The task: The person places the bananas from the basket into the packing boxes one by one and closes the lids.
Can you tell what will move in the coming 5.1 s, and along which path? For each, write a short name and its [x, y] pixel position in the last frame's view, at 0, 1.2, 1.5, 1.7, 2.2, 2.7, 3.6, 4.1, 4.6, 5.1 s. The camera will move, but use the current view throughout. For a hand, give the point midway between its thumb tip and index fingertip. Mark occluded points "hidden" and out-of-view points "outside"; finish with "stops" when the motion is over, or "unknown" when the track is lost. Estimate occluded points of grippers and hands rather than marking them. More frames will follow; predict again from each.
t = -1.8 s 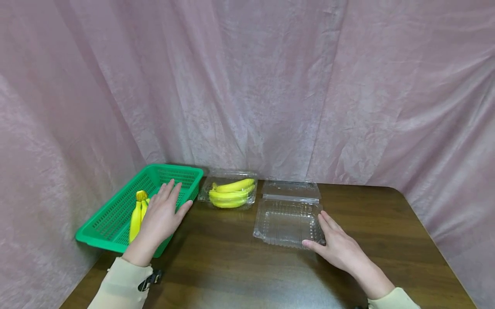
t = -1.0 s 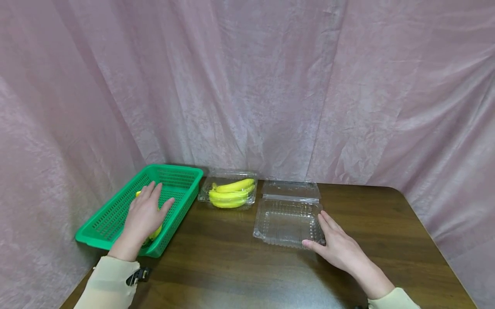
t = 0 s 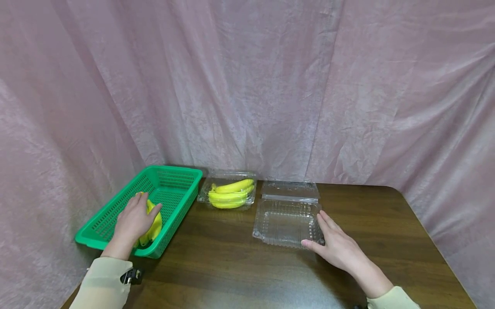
yellow banana bunch: [151, 221] [148, 218] [149, 216] [149, 215] [149, 215] [151, 216] [156, 217] [156, 216] [155, 212] [155, 200]
left hand: [153, 198] [144, 206] [148, 209] [150, 212] [144, 215] [149, 216] [147, 209] [151, 209] [150, 205] [148, 193]

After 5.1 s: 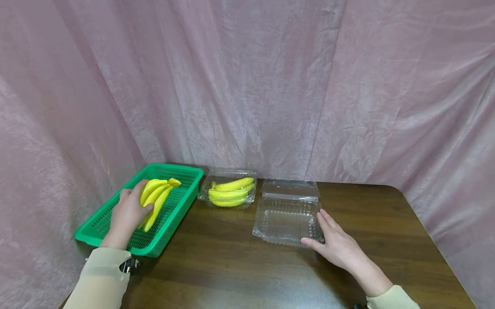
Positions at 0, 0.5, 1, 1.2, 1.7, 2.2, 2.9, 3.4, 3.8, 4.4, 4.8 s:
yellow banana bunch: [155, 200] [160, 192] [170, 185] [176, 182] [190, 181] [207, 182] [234, 190] [246, 191] [254, 191] [270, 191] [277, 195]
left hand: [148, 191] [154, 184] [163, 178] [169, 175] [184, 174] [201, 176] [228, 183] [240, 184] [248, 184] [263, 186] [271, 190]

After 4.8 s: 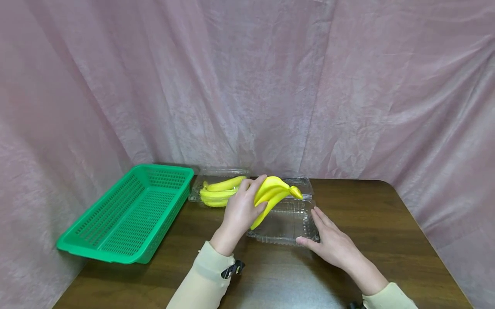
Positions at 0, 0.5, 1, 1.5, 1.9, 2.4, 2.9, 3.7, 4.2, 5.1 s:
yellow banana bunch: [271, 194] [278, 198] [281, 204] [283, 209] [285, 211] [286, 213] [290, 216] [296, 219] [298, 221] [295, 223]
clear plastic clamshell box: [284, 215] [284, 215] [284, 215] [284, 215] [284, 215] [284, 215] [284, 217] [290, 218] [294, 219] [294, 219]
left hand: [265, 188] [271, 193] [273, 198] [275, 202] [277, 204] [277, 206] [282, 210] [289, 215] [294, 216] [270, 194]

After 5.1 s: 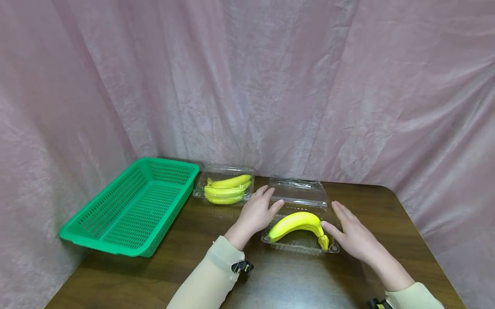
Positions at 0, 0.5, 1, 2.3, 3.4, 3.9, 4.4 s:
right hand: [323, 211] [327, 203] [325, 199] [320, 198] [323, 199] stops

